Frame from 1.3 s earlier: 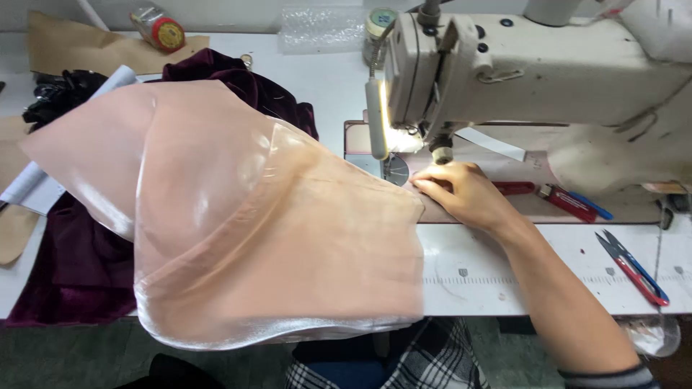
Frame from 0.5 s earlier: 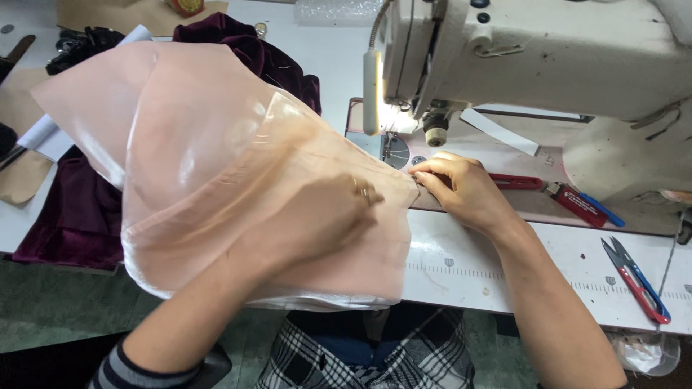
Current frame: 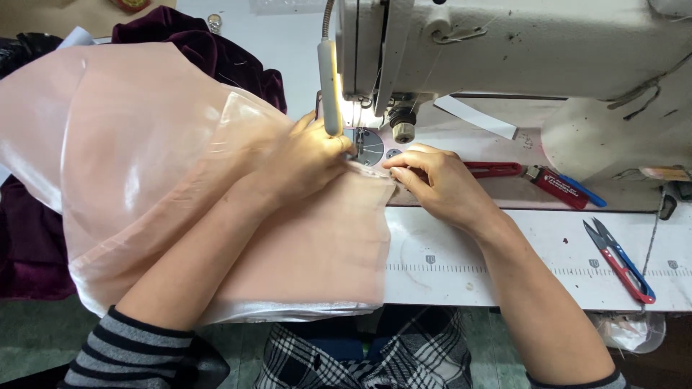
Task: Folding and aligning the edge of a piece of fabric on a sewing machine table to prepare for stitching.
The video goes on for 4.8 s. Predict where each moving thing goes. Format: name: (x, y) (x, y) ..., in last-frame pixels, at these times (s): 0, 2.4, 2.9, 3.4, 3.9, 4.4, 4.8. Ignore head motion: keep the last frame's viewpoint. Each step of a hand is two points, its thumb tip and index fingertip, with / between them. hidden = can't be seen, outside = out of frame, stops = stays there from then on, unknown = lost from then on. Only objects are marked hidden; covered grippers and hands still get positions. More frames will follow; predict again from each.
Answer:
right hand: (396, 167)/(383, 169) (383, 177)/(374, 177) (387, 176)/(376, 176) (404, 166)/(395, 167) (396, 175)/(385, 174) (398, 192)/(383, 186) (398, 193)/(384, 186)

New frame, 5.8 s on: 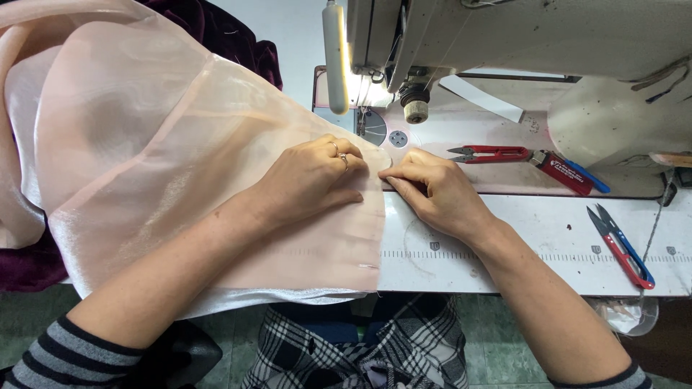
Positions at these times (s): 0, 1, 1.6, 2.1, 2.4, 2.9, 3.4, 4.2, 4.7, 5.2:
sheer pink fabric garment: (175, 168) (180, 166) (178, 165) (179, 165) (179, 167) (179, 165) (181, 165) (185, 161) stops
left hand: (360, 198)/(356, 175) (365, 185)/(359, 173) (362, 173)/(357, 168) (366, 161)/(359, 157) (360, 168)/(357, 164) (359, 168)/(356, 165) (362, 158)/(356, 154) (357, 168)/(359, 165) (358, 183)/(361, 177) (359, 194)/(368, 165)
right hand: (392, 178)/(378, 176) (382, 182)/(376, 180) (396, 171)/(384, 166) (402, 165)/(385, 162) (401, 165)/(384, 162) (402, 164)/(386, 163) (402, 165)/(386, 165) (401, 167)/(385, 162) (398, 173)/(385, 172) (397, 178)/(385, 173)

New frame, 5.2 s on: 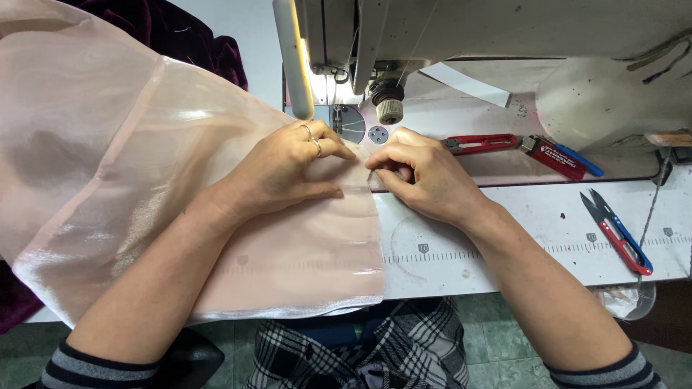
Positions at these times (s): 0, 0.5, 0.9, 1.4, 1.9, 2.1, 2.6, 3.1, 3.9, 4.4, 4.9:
left hand: (342, 193)/(350, 162) (347, 178)/(344, 169) (351, 183)/(347, 168) (347, 180)/(344, 174) (350, 181)/(348, 174) (353, 179)/(351, 171) stops
right hand: (382, 173)/(368, 169) (381, 173)/(366, 174) (383, 174)/(367, 172) (378, 179)/(365, 168) (367, 175)/(363, 173) (366, 173)/(364, 173) (366, 172)/(364, 171) (367, 172)/(364, 171) (368, 172)/(366, 173) (368, 172)/(366, 173) (376, 175)/(369, 173)

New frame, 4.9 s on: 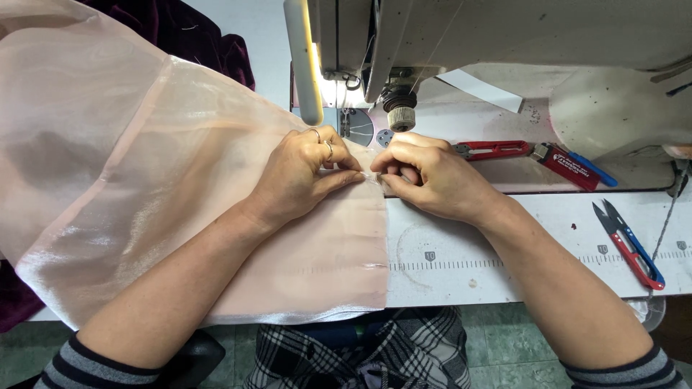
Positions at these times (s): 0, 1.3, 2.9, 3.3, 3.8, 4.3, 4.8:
sheer pink fabric garment: (155, 175) (166, 169) (172, 186) (161, 192) stops
left hand: (359, 176)/(359, 171) (367, 176)/(360, 168) (367, 170)/(365, 168) (390, 191)/(406, 164) (428, 258)/(426, 269) (416, 248)/(411, 262) (444, 245)/(452, 241)
right hand: (385, 177)/(379, 174) (428, 163)/(424, 162) unknown

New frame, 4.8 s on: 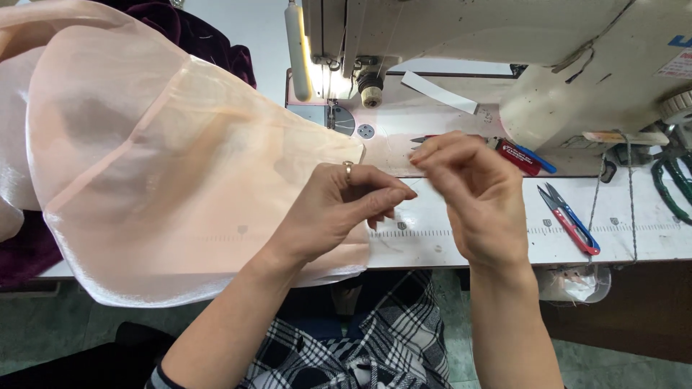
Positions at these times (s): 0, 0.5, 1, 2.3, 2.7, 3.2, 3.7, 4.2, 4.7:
hand sewing needle with thread: hidden hidden hidden (384, 172) (384, 175) (374, 181) (385, 179) (394, 181) (450, 158)
left hand: (402, 196)/(410, 197) (340, 185)/(342, 191) (305, 182)/(306, 186) (377, 216)/(358, 194) (380, 200)/(375, 201) (363, 172)/(370, 168) (378, 189)/(367, 191) (379, 195)/(363, 201) (315, 171)/(308, 173)
right hand: (426, 168)/(428, 168) (525, 127)/(524, 138) (501, 136)/(510, 124) (396, 174)/(401, 178) (387, 174)/(392, 177) (377, 186)/(376, 188) (393, 180)/(396, 185) (398, 185)/(405, 190) (462, 142)/(449, 110)

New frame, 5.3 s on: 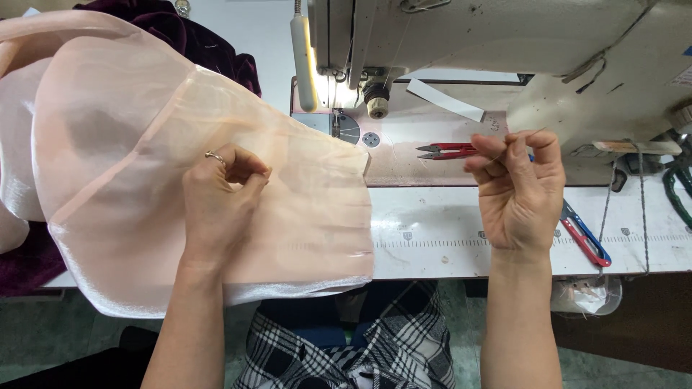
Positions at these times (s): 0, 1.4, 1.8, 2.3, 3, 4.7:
hand sewing needle with thread: (532, 132) (523, 132) (546, 122) (527, 113) (538, 122) hidden
left hand: (262, 175)/(265, 175) (372, 172)/(363, 185) (354, 184)/(347, 193) (312, 172)/(312, 173) (270, 162)/(275, 175) (308, 140)/(300, 143)
right hand: (515, 142)/(515, 141) (499, 143)/(499, 146) (530, 136)/(521, 137) (515, 123)/(511, 123) (529, 131)/(522, 127) unknown

